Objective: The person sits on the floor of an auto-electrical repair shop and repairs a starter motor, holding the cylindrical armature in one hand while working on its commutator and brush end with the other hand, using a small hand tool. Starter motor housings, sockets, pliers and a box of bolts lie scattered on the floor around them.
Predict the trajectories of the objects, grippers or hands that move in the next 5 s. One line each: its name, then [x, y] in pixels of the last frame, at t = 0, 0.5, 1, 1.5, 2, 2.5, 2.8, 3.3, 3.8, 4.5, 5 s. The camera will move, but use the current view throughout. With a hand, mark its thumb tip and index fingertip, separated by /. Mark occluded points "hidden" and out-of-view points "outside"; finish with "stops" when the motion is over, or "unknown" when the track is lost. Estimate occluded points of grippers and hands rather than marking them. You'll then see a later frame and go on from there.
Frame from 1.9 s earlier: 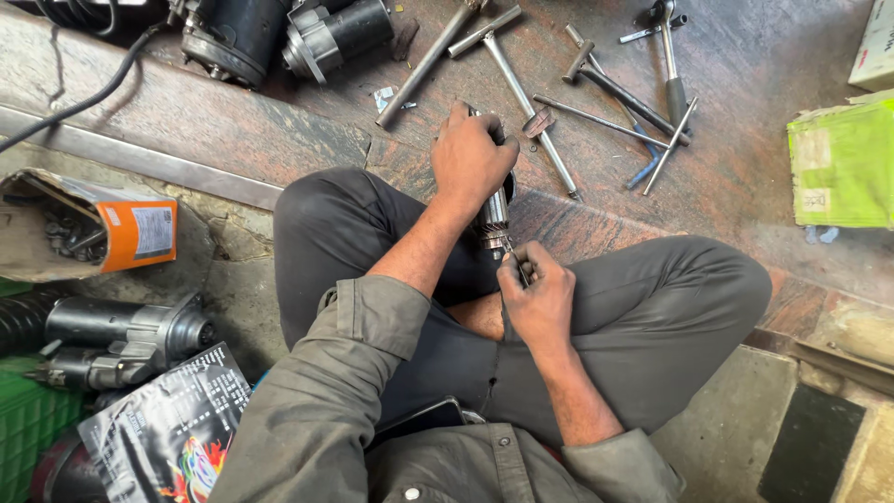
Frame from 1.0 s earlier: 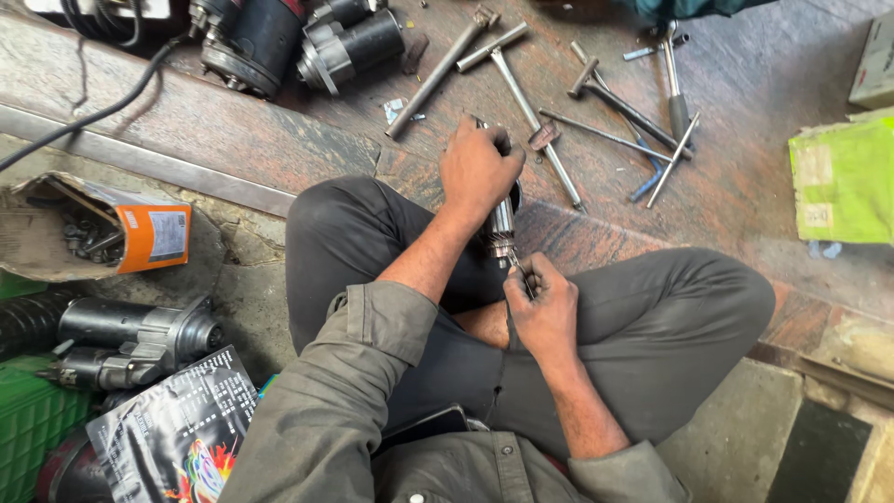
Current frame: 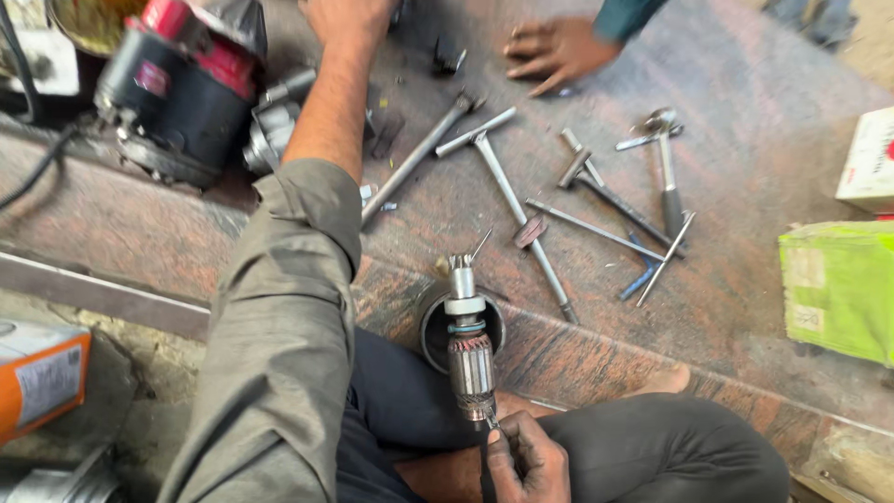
starter motor armature: [469, 347] [469, 347] [469, 347] [469, 347] [469, 347] [471, 330] [476, 320] [477, 325] [475, 339] stops
small metal scraper blade: [494, 429] [493, 421] [483, 419] [480, 401] [482, 369] [482, 357] [481, 362] [483, 372] [494, 379] [499, 394] [504, 411]
round chrome headlamp: hidden [393, 16] [379, 7] outside outside outside outside outside outside hidden hidden
right hand: [496, 432]/[500, 447] [494, 430]/[497, 445] [488, 428]/[489, 439] [485, 411]/[485, 420] [484, 382]/[486, 376] [488, 372]/[490, 365] [486, 376]/[488, 372] [488, 385]/[489, 378] [494, 394]/[502, 382] [501, 404]/[509, 398] [501, 420]/[509, 415]

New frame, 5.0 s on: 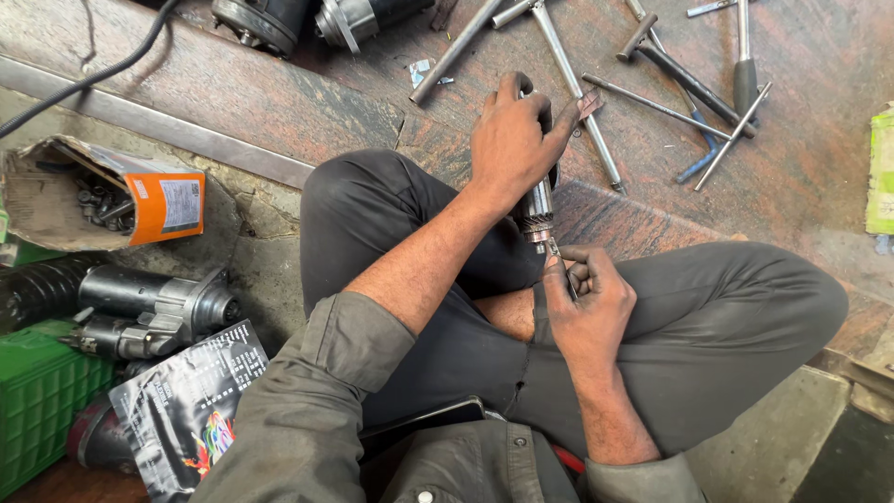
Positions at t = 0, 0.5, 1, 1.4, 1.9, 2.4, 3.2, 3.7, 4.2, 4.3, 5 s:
left hand: [576, 114]/[543, 125] [576, 110]/[542, 124] [574, 109]/[539, 125] [572, 111]/[538, 126] [571, 110]/[540, 120] [567, 107]/[542, 122] [561, 106]/[541, 115] stops

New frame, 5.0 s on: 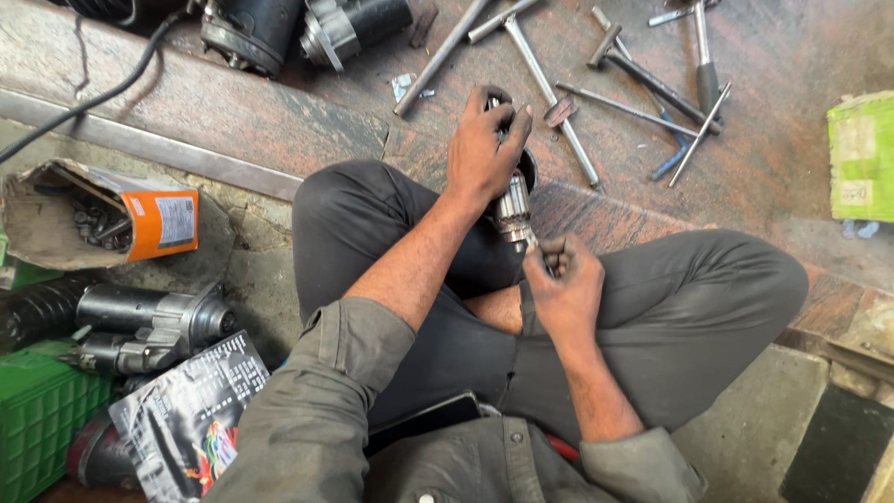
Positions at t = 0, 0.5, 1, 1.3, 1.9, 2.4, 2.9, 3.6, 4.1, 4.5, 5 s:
left hand: [529, 113]/[517, 126] [542, 125]/[514, 138] [535, 124]/[514, 137] [539, 129]/[514, 139] [542, 129]/[515, 140] [539, 125]/[514, 132] [539, 127]/[517, 136] [533, 132]/[518, 131] [532, 131]/[518, 125] [539, 115]/[518, 122] [547, 109]/[519, 110]

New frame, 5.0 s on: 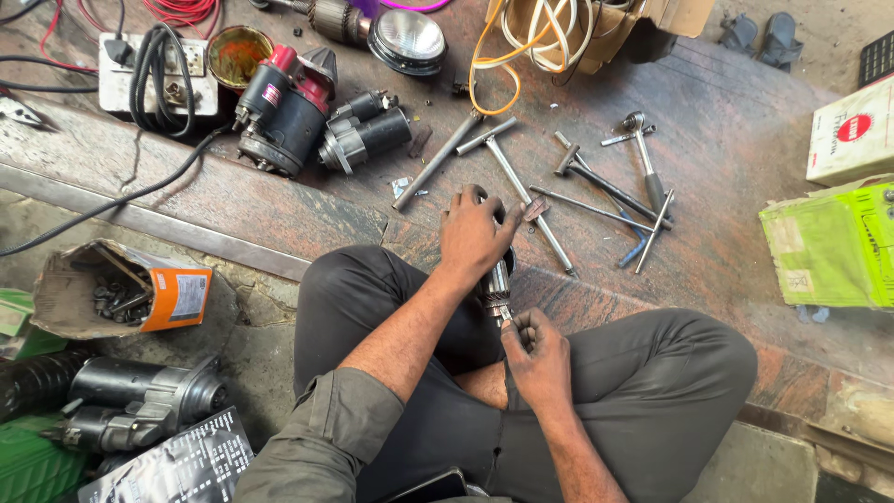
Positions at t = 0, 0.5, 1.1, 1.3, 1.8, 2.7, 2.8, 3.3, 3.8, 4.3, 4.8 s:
left hand: [522, 210]/[499, 210] [547, 233]/[522, 228] [547, 233]/[521, 230] [545, 232]/[519, 230] [545, 233]/[520, 230] [537, 235]/[520, 236] [538, 234]/[519, 239] [543, 236]/[521, 242] stops
right hand: [507, 325]/[514, 333] [508, 327]/[513, 316] [510, 329]/[513, 315] [510, 328]/[513, 314] [510, 329]/[514, 315] [518, 336]/[523, 320] [517, 337]/[521, 322] [513, 338]/[518, 324] [513, 334]/[519, 326] stops

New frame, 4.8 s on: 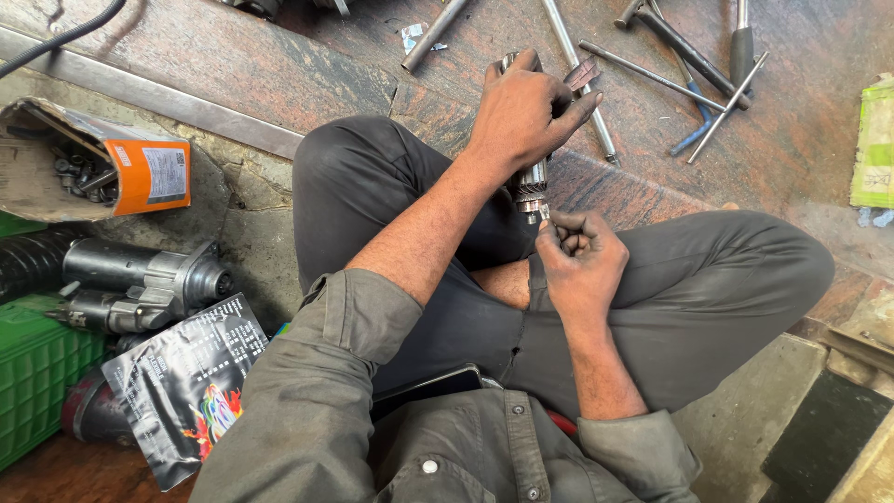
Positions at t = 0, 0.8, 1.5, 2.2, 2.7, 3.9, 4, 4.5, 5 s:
left hand: [597, 102]/[556, 119] [589, 103]/[558, 115] [587, 101]/[562, 110] [585, 102]/[562, 109] [587, 102]/[563, 106] [578, 98]/[562, 106] [576, 98]/[562, 105] [570, 103]/[557, 108] [575, 99]/[556, 101]

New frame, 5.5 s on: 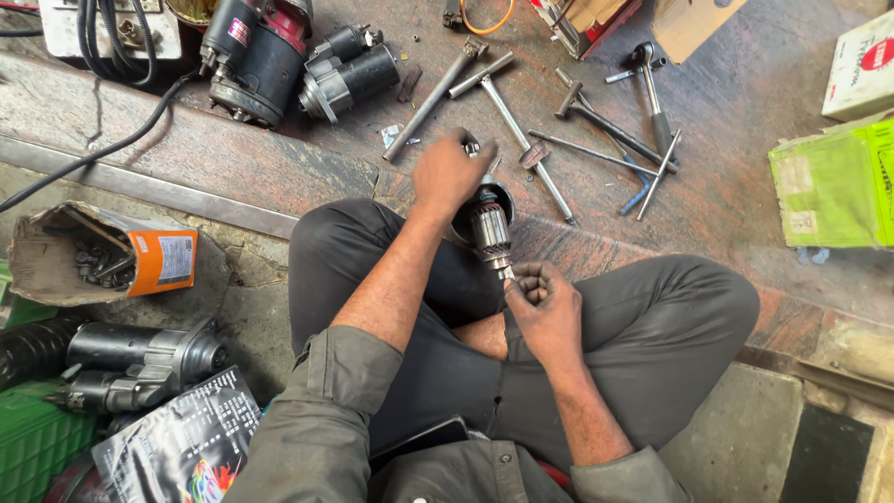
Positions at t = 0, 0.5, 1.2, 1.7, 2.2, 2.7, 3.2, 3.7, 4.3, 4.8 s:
starter motor armature: [487, 214] [490, 217] [490, 219] [493, 217] [491, 219] [489, 219] [494, 228] stops
small metal scraper blade: [510, 275] [514, 274] [513, 276] [513, 274] [512, 278] [510, 276] [513, 278] [516, 272] [517, 266] [513, 252]
left hand: [493, 147]/[465, 144] [487, 151]/[473, 146] [500, 166]/[472, 145] [500, 173]/[470, 141] [499, 177]/[468, 141] [499, 177]/[467, 140] [501, 174]/[470, 152] [498, 177]/[490, 160] stops
right hand: [509, 283]/[517, 271] [516, 284]/[523, 267] [514, 286]/[519, 270] [515, 283]/[519, 266] [511, 281]/[515, 273] [510, 283]/[513, 275] [523, 287]/[526, 268] [509, 272]/[509, 252] [526, 273]/[515, 248] [527, 268]/[512, 244]

